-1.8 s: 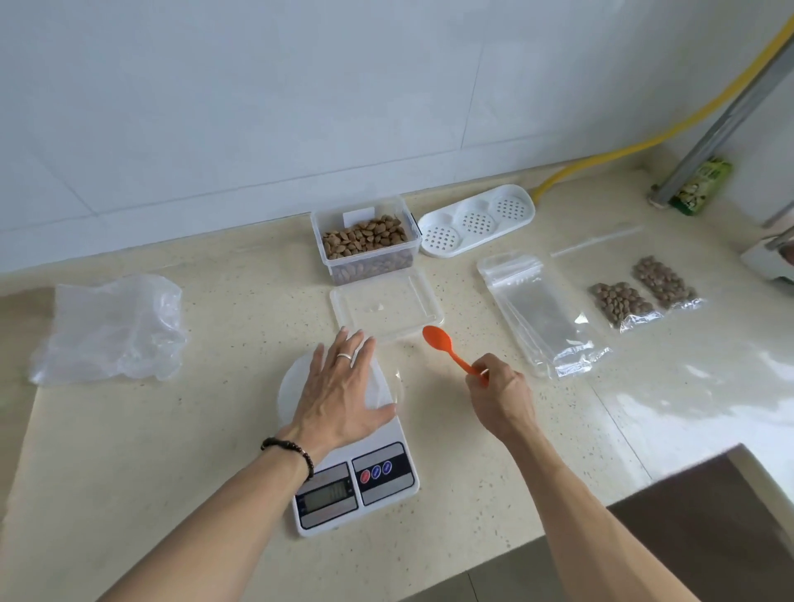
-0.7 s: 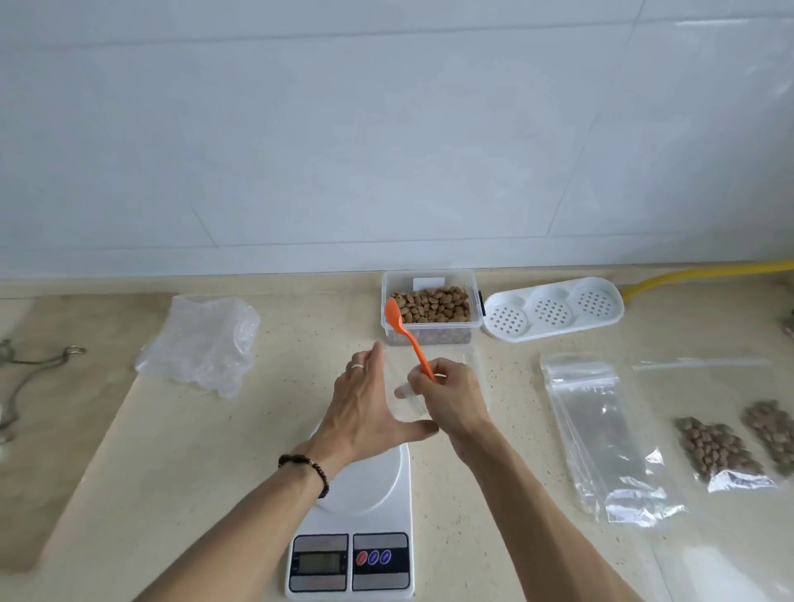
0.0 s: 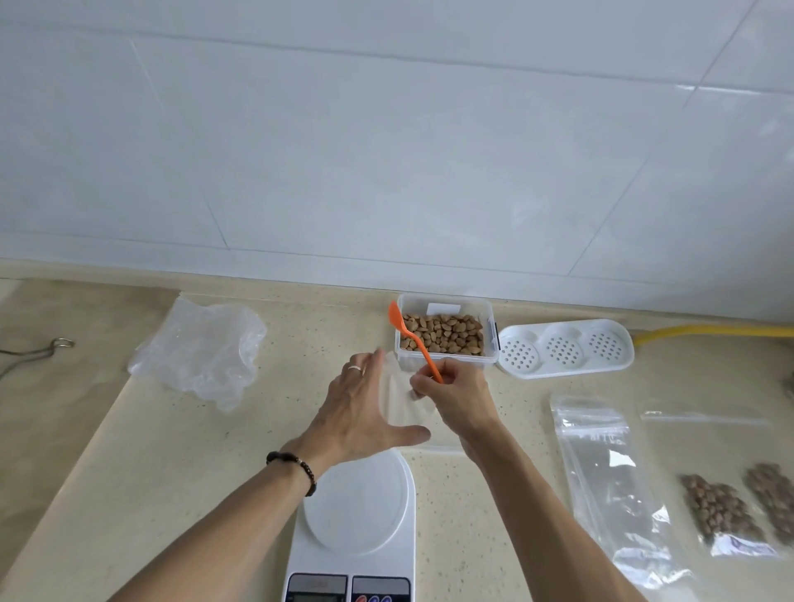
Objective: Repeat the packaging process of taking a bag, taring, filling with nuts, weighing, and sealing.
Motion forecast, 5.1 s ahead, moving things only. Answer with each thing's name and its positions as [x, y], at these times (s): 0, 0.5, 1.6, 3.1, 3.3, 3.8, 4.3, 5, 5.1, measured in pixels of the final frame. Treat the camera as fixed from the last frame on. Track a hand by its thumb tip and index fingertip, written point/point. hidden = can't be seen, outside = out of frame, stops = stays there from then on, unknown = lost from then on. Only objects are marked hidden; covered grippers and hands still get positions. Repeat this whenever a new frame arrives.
orange plastic spoon: [421, 346] [429, 341] [459, 338] [487, 320] [480, 321] [460, 292] [473, 286] [454, 339] [453, 338]
clear zip bag: [391, 397] [378, 378] [381, 329] [426, 321] [432, 324] [420, 307] [412, 309] [394, 315] [393, 314]
left hand: [430, 433]/[388, 347] [410, 408]/[382, 330] [410, 358]/[378, 287] [448, 342]/[429, 275] [453, 346]/[438, 276] [451, 324]/[412, 264] [432, 327]/[403, 268] [413, 337]/[387, 273] [415, 337]/[388, 273]
right hand: [416, 383]/[417, 382] [443, 352]/[431, 374] [479, 335]/[476, 341] [507, 319]/[505, 325] [498, 318]/[495, 325] [475, 290]/[472, 292] [494, 284]/[490, 291] [471, 335]/[464, 339] [475, 337]/[468, 340]

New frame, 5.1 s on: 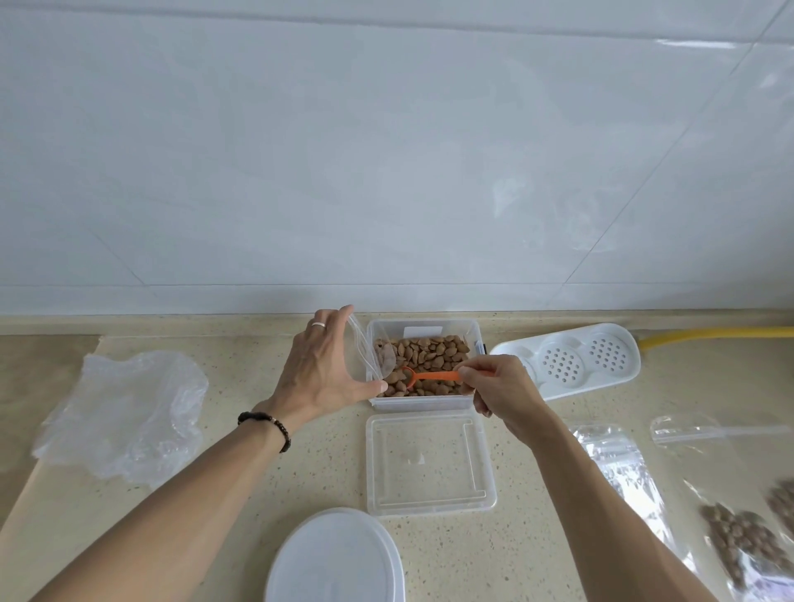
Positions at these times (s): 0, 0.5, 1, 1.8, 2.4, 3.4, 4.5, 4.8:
orange plastic spoon: [437, 375] [474, 349] [442, 337] [485, 325] [451, 372] [453, 338] [442, 370] [448, 365]
clear zip bag: [361, 356] [380, 352] [397, 348] [389, 353] [368, 369] [396, 351] [353, 360] [357, 359]
left hand: [390, 384]/[350, 303] [404, 379]/[366, 299] [425, 377]/[389, 290] [415, 383]/[374, 298] [394, 399]/[361, 312] [423, 379]/[382, 293] [381, 388]/[337, 309] [386, 386]/[341, 306]
right hand: [463, 372]/[454, 377] [509, 354]/[499, 359] [469, 327]/[458, 335] [515, 317]/[503, 322] [477, 367]/[467, 375] [483, 328]/[474, 338] [465, 362]/[453, 370] [476, 364]/[466, 368]

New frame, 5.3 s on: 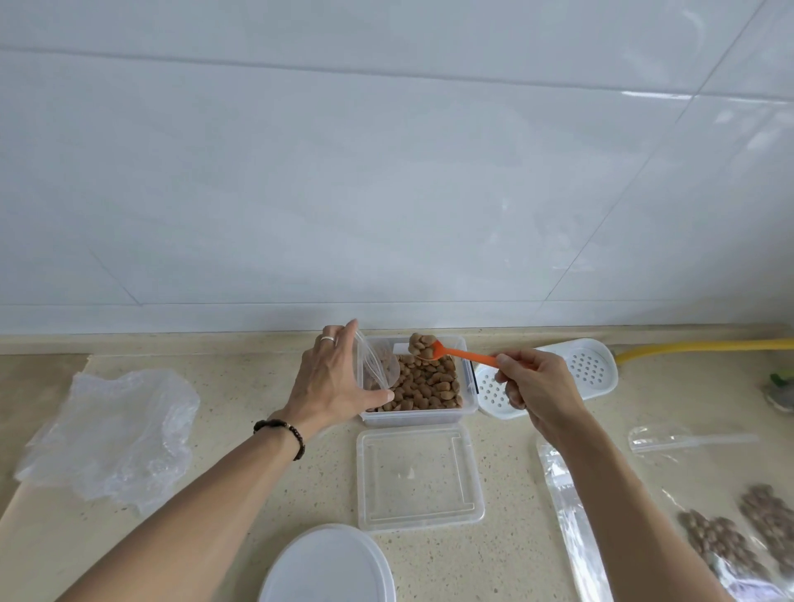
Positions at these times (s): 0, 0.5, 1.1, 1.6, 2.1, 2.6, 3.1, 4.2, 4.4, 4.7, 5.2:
orange plastic spoon: [468, 355] [419, 357] [437, 331] [449, 358] [534, 557] outside hidden outside stops
clear zip bag: [371, 369] [377, 367] [374, 365] [354, 399] [436, 563] outside outside outside outside stops
left hand: [397, 392]/[354, 315] [406, 392]/[363, 311] [401, 387]/[353, 308] [387, 423]/[338, 320] outside/[448, 452] outside/[510, 546] outside/[436, 554] [304, 588]/[303, 533] outside/[257, 591] outside outside
right hand: [500, 359]/[489, 363] [443, 345]/[433, 352] [465, 328]/[455, 331] [488, 377]/[473, 375] outside/[564, 599] outside outside [465, 588]/[469, 571] outside/[442, 596] outside outside

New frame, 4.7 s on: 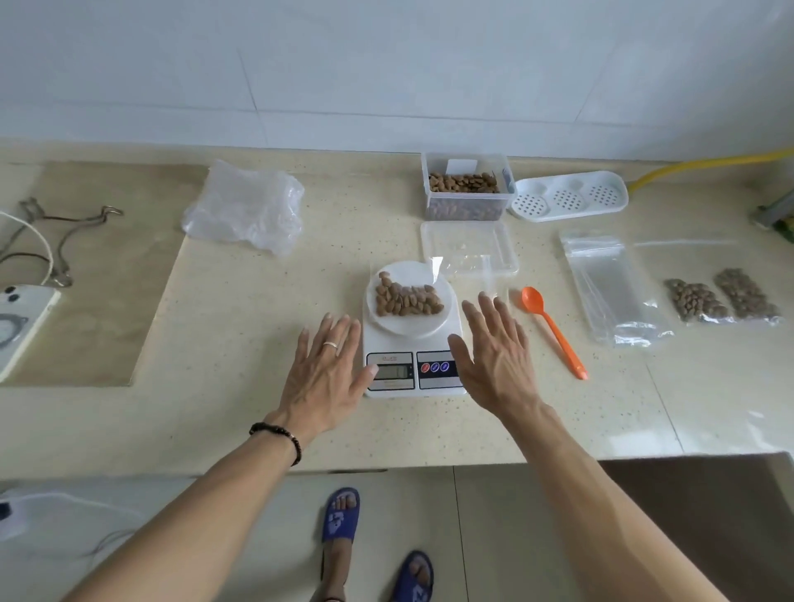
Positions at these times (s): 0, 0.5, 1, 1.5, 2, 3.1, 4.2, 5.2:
clear zip bag: [426, 295] [426, 295] [426, 295] [447, 307] [456, 235] [580, 219] [578, 141] [759, 182]
left hand: [372, 362]/[352, 320] [369, 375]/[347, 328] [406, 309]/[391, 269] [475, 276]/[469, 233] [480, 173]/[475, 184] [609, 126]/[613, 134] [580, 68]/[572, 87] [760, 157]/[768, 164]
right hand: [454, 332]/[469, 299] [451, 340]/[468, 302] [483, 318]/[500, 295] [492, 296]/[503, 293] [495, 205]/[497, 210] [640, 123]/[648, 153] [619, 83]/[632, 89] outside

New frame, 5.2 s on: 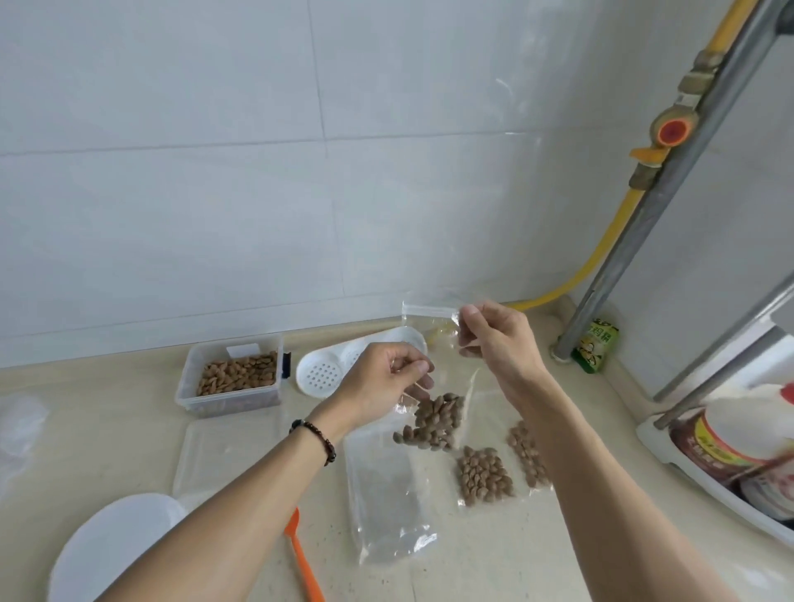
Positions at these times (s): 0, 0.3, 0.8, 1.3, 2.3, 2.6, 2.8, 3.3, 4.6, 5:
clear zip bag: [434, 385] [475, 385] [530, 437] stops
clear zip bag: hidden hidden hidden hidden [386, 476] [393, 463] [383, 418] [180, 491] [46, 578] [46, 578]
left hand: [425, 363]/[430, 371] [459, 369]/[464, 368] [534, 459]/[518, 424] [525, 459]/[511, 413] [372, 466]/[352, 435] [381, 446]/[356, 403] [369, 433]/[348, 389] [144, 493]/[165, 459] outside outside
right hand: [465, 305]/[457, 325] [513, 410]/[513, 418] [570, 459]/[577, 451] [557, 462]/[562, 432] [414, 430]/[407, 437] [437, 410]/[423, 406] [430, 397]/[420, 386] [253, 457]/[257, 438] outside outside

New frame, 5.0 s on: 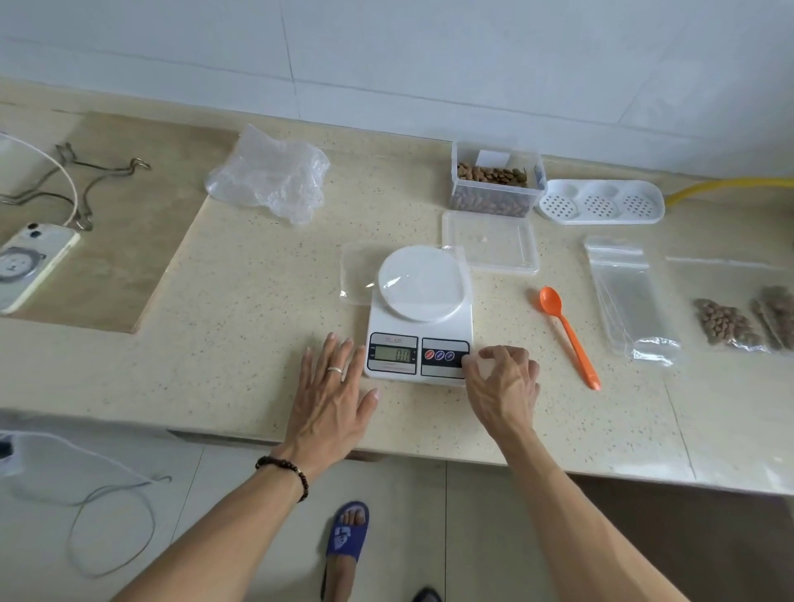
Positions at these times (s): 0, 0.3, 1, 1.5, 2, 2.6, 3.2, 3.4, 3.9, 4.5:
orange plastic spoon: [569, 335] [569, 335] [569, 335] [569, 335] [569, 330] [532, 291] [509, 247] [494, 228] [483, 174] [523, 169]
clear zip bag: [403, 274] [403, 274] [403, 274] [403, 274] [403, 274] [403, 274] [470, 260] [485, 239] [466, 179] [455, 156]
left hand: [373, 388]/[356, 352] [373, 386]/[356, 351] [373, 387]/[359, 346] [402, 346]/[389, 313] [490, 309]/[485, 273] [492, 302]/[464, 233] [496, 291]/[473, 216] [509, 272]/[482, 196] [490, 218]/[452, 148] [479, 190]/[452, 126]
right hand: [468, 355]/[482, 355] [453, 355]/[475, 351] [453, 354]/[475, 351] [485, 334]/[496, 333] [581, 343]/[585, 337] [552, 307]/[553, 307] [506, 242]/[505, 262] [497, 244]/[498, 248] [482, 186]/[480, 187] [544, 164]/[529, 175]

